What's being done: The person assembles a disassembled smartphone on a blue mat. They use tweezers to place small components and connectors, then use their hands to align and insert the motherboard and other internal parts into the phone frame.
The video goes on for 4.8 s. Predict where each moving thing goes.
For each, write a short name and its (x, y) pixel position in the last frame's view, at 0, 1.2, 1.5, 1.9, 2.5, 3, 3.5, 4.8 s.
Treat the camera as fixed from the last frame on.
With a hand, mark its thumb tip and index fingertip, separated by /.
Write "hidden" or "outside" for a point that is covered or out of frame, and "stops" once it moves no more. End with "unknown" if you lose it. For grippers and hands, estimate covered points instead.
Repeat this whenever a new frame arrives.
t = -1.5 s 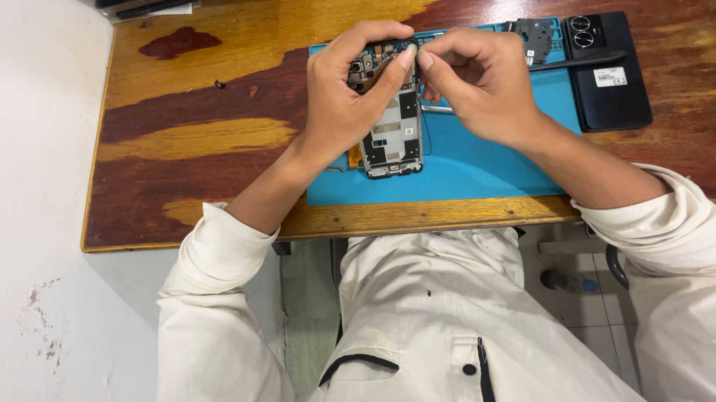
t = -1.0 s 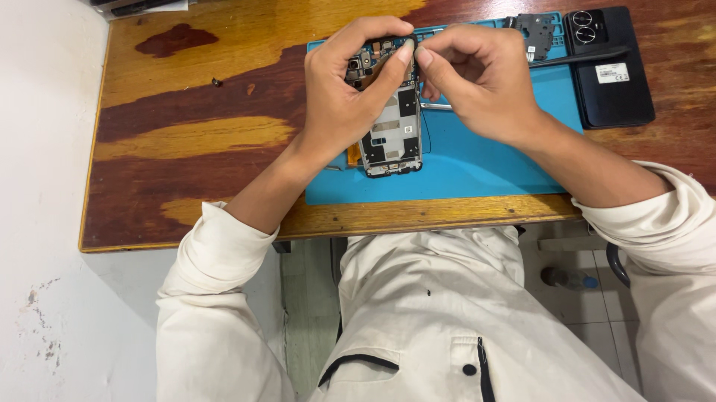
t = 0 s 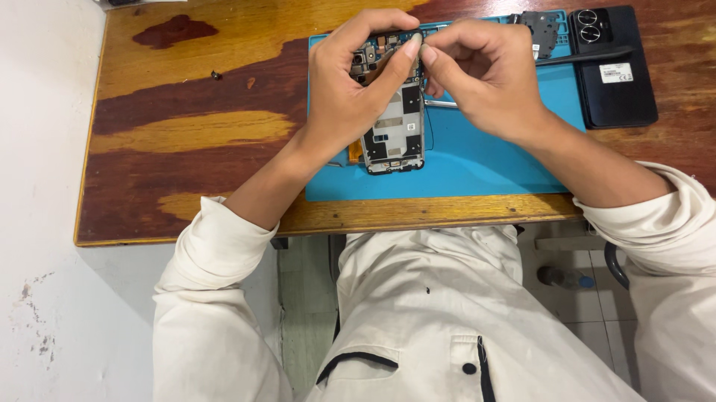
right hand: (427, 53)/(420, 57) (428, 52)/(419, 56) (429, 53)/(420, 54) (428, 51)/(419, 54) (428, 48)/(418, 52) (429, 50)/(421, 54) (432, 49)/(426, 59) (423, 68)/(416, 67)

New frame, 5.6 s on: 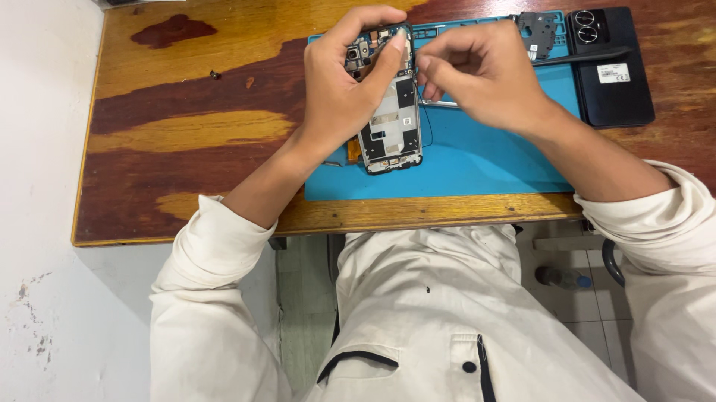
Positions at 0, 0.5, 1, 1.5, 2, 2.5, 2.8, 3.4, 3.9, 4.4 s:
left hand: (402, 40)/(401, 19) (408, 52)/(409, 23) (407, 51)/(408, 23) (409, 53)/(405, 23) (407, 58)/(404, 24) (405, 54)/(405, 26) (402, 51)/(404, 23) (399, 49)/(401, 22) (400, 47)/(400, 22) (405, 47)/(406, 21)
right hand: (423, 63)/(417, 68) (431, 49)/(423, 57) (428, 50)/(421, 57) (427, 49)/(421, 59) (424, 49)/(418, 61) (425, 53)/(418, 61) (422, 50)/(417, 58) (420, 48)/(415, 57) (419, 49)/(415, 58) (424, 42)/(419, 55)

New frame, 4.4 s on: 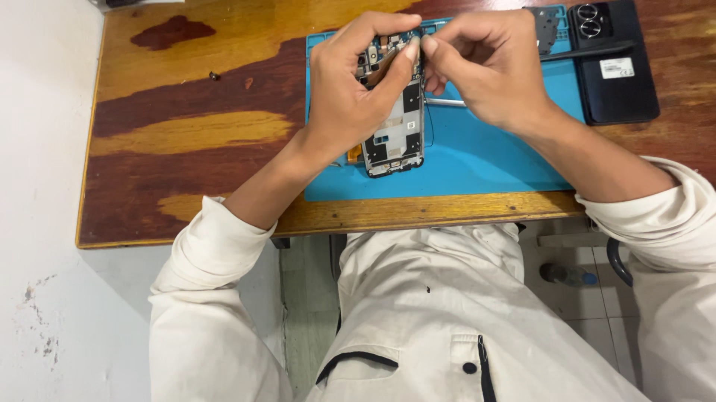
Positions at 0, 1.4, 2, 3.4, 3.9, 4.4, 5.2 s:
left hand: (409, 48)/(410, 22) (412, 50)/(414, 25) (417, 53)/(420, 28) (418, 54)/(420, 29) (414, 50)/(414, 27) (416, 52)/(415, 26) (422, 61)/(415, 24)
right hand: (428, 43)/(423, 56) (432, 50)/(423, 56) (434, 51)/(426, 56) (434, 53)/(427, 58) (431, 55)/(424, 58) (430, 71)/(424, 66) (436, 74)/(425, 69)

